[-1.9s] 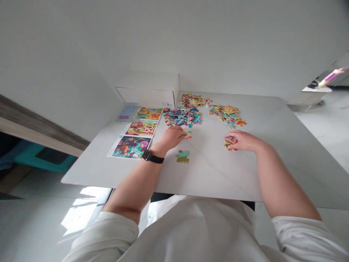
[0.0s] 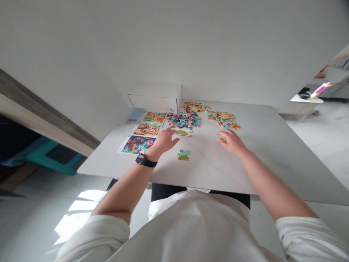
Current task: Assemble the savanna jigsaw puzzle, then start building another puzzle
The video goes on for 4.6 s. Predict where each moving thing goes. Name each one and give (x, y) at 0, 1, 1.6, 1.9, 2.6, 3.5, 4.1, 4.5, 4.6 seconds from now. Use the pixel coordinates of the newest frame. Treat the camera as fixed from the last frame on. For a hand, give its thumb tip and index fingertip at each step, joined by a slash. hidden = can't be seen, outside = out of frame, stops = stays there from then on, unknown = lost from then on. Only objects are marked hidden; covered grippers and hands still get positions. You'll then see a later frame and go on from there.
left hand: (179, 139)/(178, 134) (172, 125)/(174, 125) (183, 134)/(184, 133) (184, 134)/(185, 133) (188, 138)/(188, 135) (185, 132)/(188, 131) (185, 133)/(188, 132) stops
right hand: (218, 140)/(214, 135) (188, 130)/(187, 123) (190, 128)/(189, 123) (197, 128)/(195, 125) (222, 142)/(221, 141) (233, 131)/(232, 127) (214, 116)/(216, 112) (214, 124)/(212, 119) (215, 126)/(213, 122)

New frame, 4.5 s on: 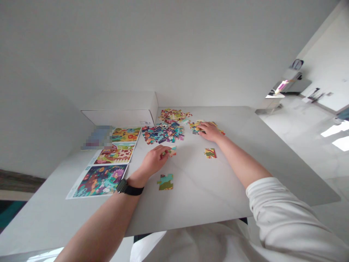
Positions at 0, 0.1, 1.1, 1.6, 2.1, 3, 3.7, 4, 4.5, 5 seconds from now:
blue and cream puzzle piece: hidden hidden hidden hidden hidden (203, 121) (206, 117) (209, 121) (200, 139) (198, 140)
right hand: (198, 132)/(196, 127) (200, 135)/(196, 130) (197, 129)/(199, 123) (200, 126)/(202, 120) (207, 126)/(207, 122) (202, 126)/(201, 119) (203, 117)/(205, 115) (207, 120)/(212, 117) (200, 138)/(203, 135) (196, 146)/(198, 135)

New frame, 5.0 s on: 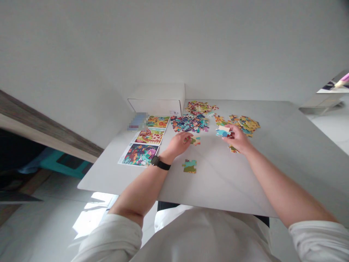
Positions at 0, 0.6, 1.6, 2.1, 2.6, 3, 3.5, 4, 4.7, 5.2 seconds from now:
blue and cream puzzle piece: (223, 132) (222, 133) (216, 140) stops
left hand: (190, 138)/(193, 137) (191, 140)/(194, 139) (192, 142)/(196, 143) (193, 144)/(197, 144) (192, 143)/(196, 144) (191, 143)/(194, 144) (194, 146)/(195, 143) (191, 164)/(190, 161) (184, 163)/(184, 161) (191, 148)/(193, 143)
right hand: (220, 138)/(224, 128) (221, 139)/(222, 130) (218, 144)/(215, 140) (219, 144)/(215, 136) (219, 144)/(215, 136) (219, 143)/(215, 136) (222, 140)/(219, 133) (234, 148)/(234, 145) (239, 151)/(234, 146) (238, 142)/(236, 139)

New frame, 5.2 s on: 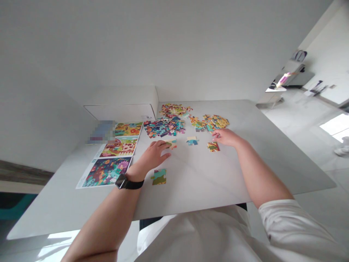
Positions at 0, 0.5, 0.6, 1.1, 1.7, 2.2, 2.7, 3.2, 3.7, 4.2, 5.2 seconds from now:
teal puzzle piece with orange leaves: hidden hidden hidden (214, 129) (212, 132) (205, 131) (185, 144) (179, 149) (181, 151) (180, 152) (161, 145)
left hand: (169, 153)/(171, 148) (169, 151)/(172, 146) (169, 150)/(172, 146) (169, 151)/(171, 145) (170, 151)/(172, 146) (170, 150)/(173, 145) (176, 147)/(176, 142) (177, 146)/(174, 145) (178, 147)/(178, 147) (177, 149)/(176, 148) (158, 142)/(155, 142)
right hand: (213, 140)/(211, 137) (215, 130)/(213, 125) (213, 132)/(212, 127) (216, 132)/(214, 129) (214, 133)/(213, 128) (205, 131)/(205, 125) (187, 145)/(186, 136) (182, 151)/(181, 144) (183, 148)/(184, 147) (183, 149)/(184, 148) (172, 179)/(166, 173)

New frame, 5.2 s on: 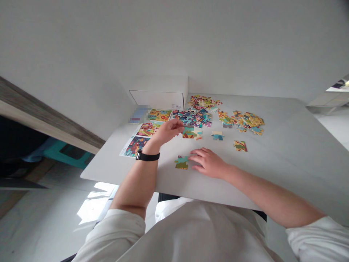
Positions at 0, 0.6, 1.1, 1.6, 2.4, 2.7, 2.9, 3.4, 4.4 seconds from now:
green and teal puzzle piece: (182, 162) (194, 159) (192, 159) (193, 159) (192, 160) (193, 161) stops
teal puzzle piece with orange leaves: (189, 132) (178, 151) (181, 157) (182, 158) (180, 160) stops
left hand: (186, 130)/(183, 129) (176, 149)/(175, 147) (176, 154)/(175, 153) (177, 157)/(175, 153) (183, 160)/(183, 152) (185, 160)/(184, 152) (186, 162)/(185, 154) (190, 140)/(187, 139) (188, 132)/(188, 128)
right hand: (193, 166)/(188, 160) (197, 164)/(191, 156) (195, 165)/(189, 159) (195, 165)/(189, 160) (194, 166)/(188, 160) (196, 167)/(190, 161) (197, 168)/(191, 163) (198, 158)/(193, 154) (233, 131)/(230, 129)

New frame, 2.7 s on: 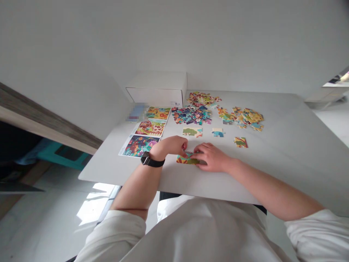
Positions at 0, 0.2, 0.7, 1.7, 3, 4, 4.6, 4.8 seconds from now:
yellow and gray puzzle piece: hidden hidden (230, 121) (231, 124) (232, 125) (230, 121) (212, 133) (202, 139)
left hand: (186, 158)/(184, 150) (187, 159)/(186, 151) (190, 138)/(187, 137) (188, 130)/(188, 125) (188, 129)/(189, 125) (184, 125)/(185, 122) (193, 131)/(192, 129) (199, 136)/(197, 132)
right hand: (197, 165)/(191, 159) (198, 166)/(192, 160) (198, 155)/(194, 152) (233, 128)/(230, 125) (231, 131)/(234, 123) (230, 123)/(236, 121) (213, 132)/(216, 130) (203, 139)/(206, 136)

